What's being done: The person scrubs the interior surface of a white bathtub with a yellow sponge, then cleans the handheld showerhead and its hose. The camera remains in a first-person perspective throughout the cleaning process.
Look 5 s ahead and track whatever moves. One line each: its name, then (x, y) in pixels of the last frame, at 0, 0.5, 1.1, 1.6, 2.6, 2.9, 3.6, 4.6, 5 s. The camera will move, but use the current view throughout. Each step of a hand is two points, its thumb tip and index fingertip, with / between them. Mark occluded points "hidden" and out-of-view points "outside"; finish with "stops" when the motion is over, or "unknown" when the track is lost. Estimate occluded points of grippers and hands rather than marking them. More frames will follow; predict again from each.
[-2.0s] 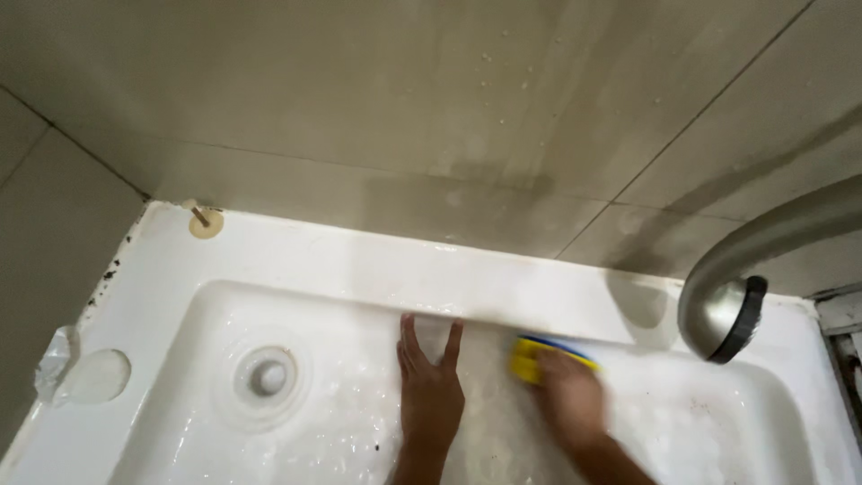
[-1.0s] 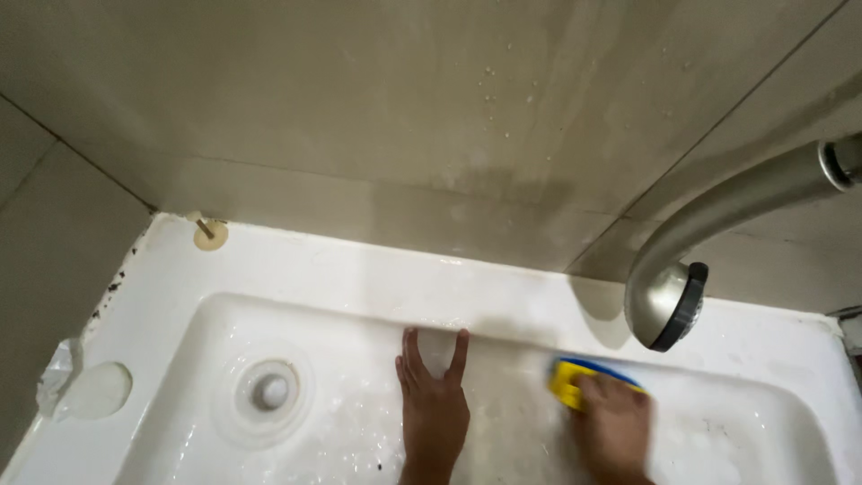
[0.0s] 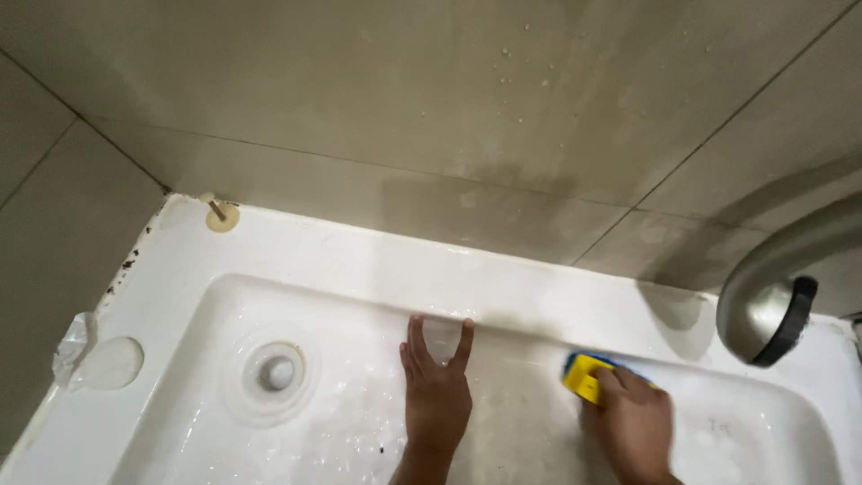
yellow scrub brush with blue bristles: (597, 375) (583, 369) (557, 364) (594, 371) (589, 372) (500, 352) (536, 358) (625, 381) (703, 455)
left hand: (448, 376)/(463, 319) (455, 377)/(470, 321) (455, 375)/(466, 320) (452, 372)/(463, 318) (455, 372)/(465, 317) (460, 372)/(466, 319) (452, 370)/(463, 317) (593, 358)/(558, 295) (716, 263)/(648, 250)
right hand: (588, 393)/(594, 376) (578, 399)/(588, 371) (556, 383)/(556, 360) (588, 396)/(590, 383) (578, 389)/(589, 371) (507, 379)/(503, 361) (538, 382)/(536, 360) (624, 410)/(628, 391) (713, 477)/(689, 442)

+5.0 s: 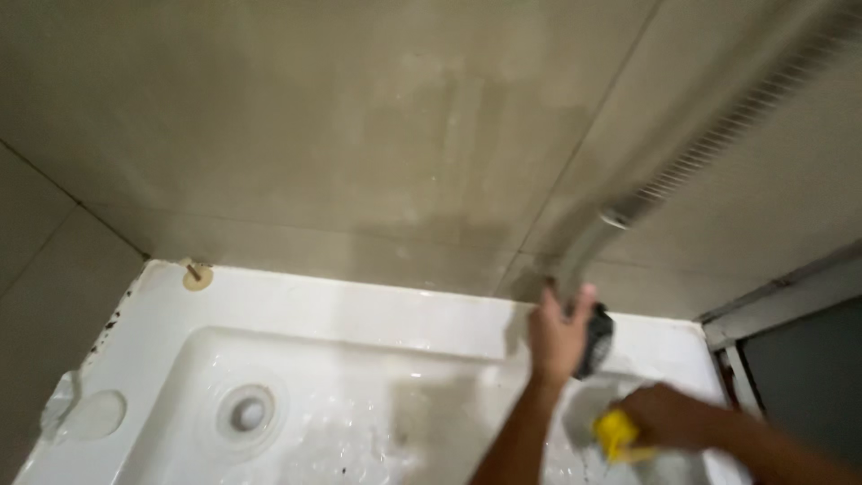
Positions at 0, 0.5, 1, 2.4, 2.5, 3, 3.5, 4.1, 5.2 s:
yellow scrub brush with blue bristles: (620, 434) (601, 329) (651, 322) (629, 303) (638, 287) (657, 259) (631, 251) (623, 243) (596, 239)
handheld showerhead with metal hose: (572, 303) (609, 320) (647, 287) (615, 283) (617, 286) (652, 288) (660, 291) (653, 292) (645, 294)
left hand: (593, 286)/(557, 279) (565, 269)/(563, 281) (558, 235)/(561, 246) (549, 232)/(541, 241) (550, 234)/(543, 248) (574, 231)/(568, 242) (596, 233)/(585, 244) (607, 229)/(588, 237) (587, 227)/(573, 241)
right hand: (625, 449)/(611, 426) (623, 317)/(638, 304) (660, 296)/(692, 302) (650, 276)/(666, 274) (642, 281)/(659, 280) (654, 267)/(674, 264) (635, 263)/(653, 232) (599, 277)/(610, 258) (605, 243)/(595, 250)

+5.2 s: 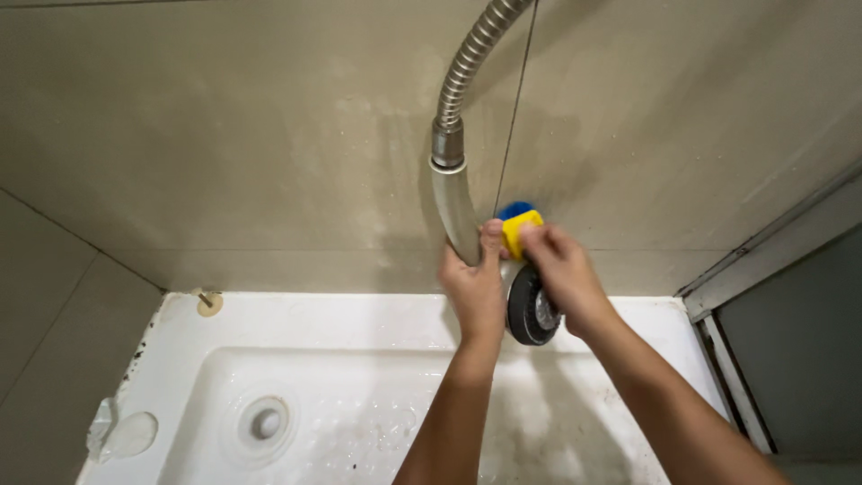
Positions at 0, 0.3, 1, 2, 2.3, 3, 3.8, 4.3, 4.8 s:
yellow scrub brush with blue bristles: (520, 229) (596, 246) (552, 290) (552, 304) (551, 305) (558, 287) (557, 299) (562, 292) (557, 285)
handheld showerhead with metal hose: (496, 276) (498, 274) (487, 273) (486, 270) (484, 277) (492, 274) (480, 273) (478, 265) (473, 272)
left hand: (495, 220)/(492, 234) (485, 215)/(489, 229) (487, 212)/(480, 221) (498, 215)/(489, 223) (501, 216)/(490, 230) (502, 217)/(491, 228) (481, 213)/(482, 228) (487, 210)/(487, 230) (472, 219)/(475, 237)
right hand: (526, 232)/(523, 239) (575, 230)/(595, 247) (539, 275)/(572, 291) (530, 293)/(561, 304) (547, 279)/(572, 282) (539, 284)/(569, 295) (538, 283)/(565, 294) (539, 292)/(565, 294) (527, 294)/(557, 304)

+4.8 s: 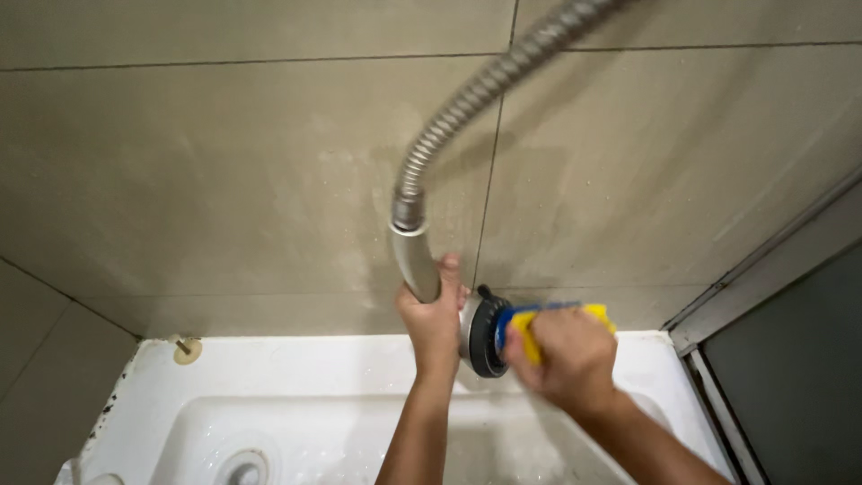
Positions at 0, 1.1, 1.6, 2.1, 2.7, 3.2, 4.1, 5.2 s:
yellow scrub brush with blue bristles: (533, 325) (533, 323) (572, 302) (568, 315) (566, 327) (553, 339) (550, 332) (536, 351)
handheld showerhead with metal hose: (453, 310) (458, 316) (457, 305) (461, 298) (456, 295) (457, 294) (470, 287) (472, 290)
left hand: (451, 258)/(454, 275) (461, 257)/(463, 275) (419, 233)/(432, 272) (426, 241)/(435, 259) (420, 241)/(422, 261) (421, 237)/(430, 254) (439, 239)/(441, 261) (448, 241)/(442, 260)
right hand: (504, 333)/(533, 344) (514, 314)/(542, 332) (580, 277)/(595, 312) (556, 309)/(576, 334) (566, 308)/(580, 335) (556, 311)/(570, 333) (547, 307)/(561, 340) (544, 313)/(559, 338)

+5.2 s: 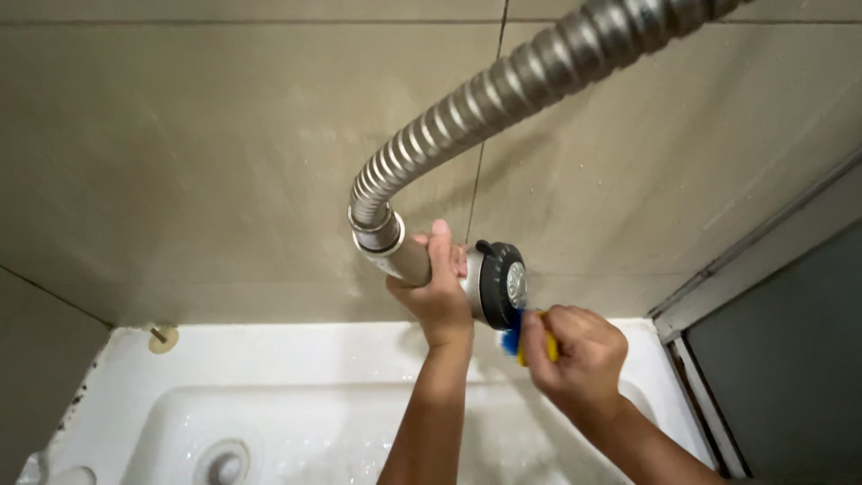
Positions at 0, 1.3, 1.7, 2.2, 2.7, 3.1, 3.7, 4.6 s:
yellow scrub brush with blue bristles: (531, 338) (530, 330) (529, 326) (528, 329) (523, 331) (583, 285) (562, 315) (559, 289)
left hand: (439, 227)/(433, 247) (447, 228)/(448, 244) (444, 230)/(440, 246) (445, 229)/(442, 248) (458, 238)/(461, 256) (441, 225)/(440, 257) (428, 228)/(429, 250) (443, 235)/(441, 255)
right hand: (539, 299)/(554, 325) (534, 297)/(548, 322) (538, 303)/(553, 334) (540, 301)/(554, 330) (532, 299)/(548, 329) (603, 256)/(592, 277) (553, 292)/(584, 315) (539, 279)/(565, 303)

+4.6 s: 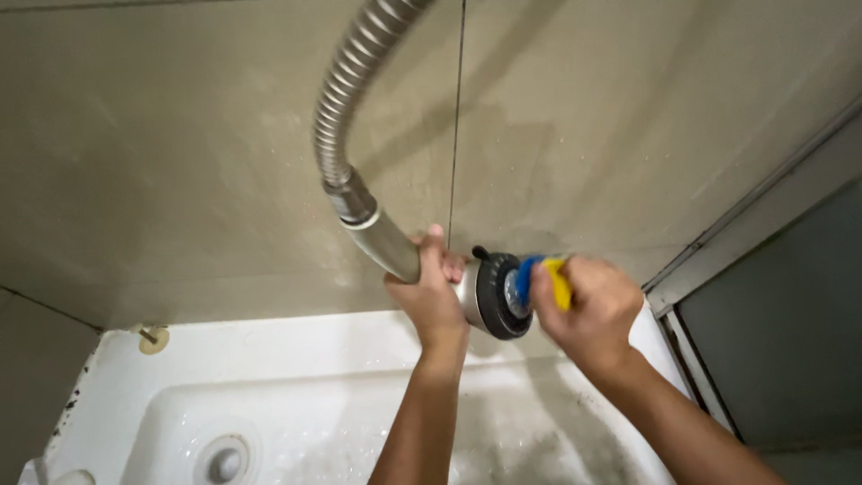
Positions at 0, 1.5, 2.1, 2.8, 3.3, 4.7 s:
yellow scrub brush with blue bristles: (548, 280) (529, 287) (529, 287) (579, 248) (548, 261) (548, 265)
left hand: (433, 230)/(432, 250) (444, 232)/(436, 253) (443, 228)/(439, 250) (421, 223)/(421, 251) (426, 225)/(421, 235) (455, 237)/(443, 244)
right hand: (528, 271)/(555, 294) (505, 272)/(534, 293) (504, 277)/(535, 292) (589, 220)/(594, 255) (544, 235)/(567, 269) (553, 239)/(565, 270)

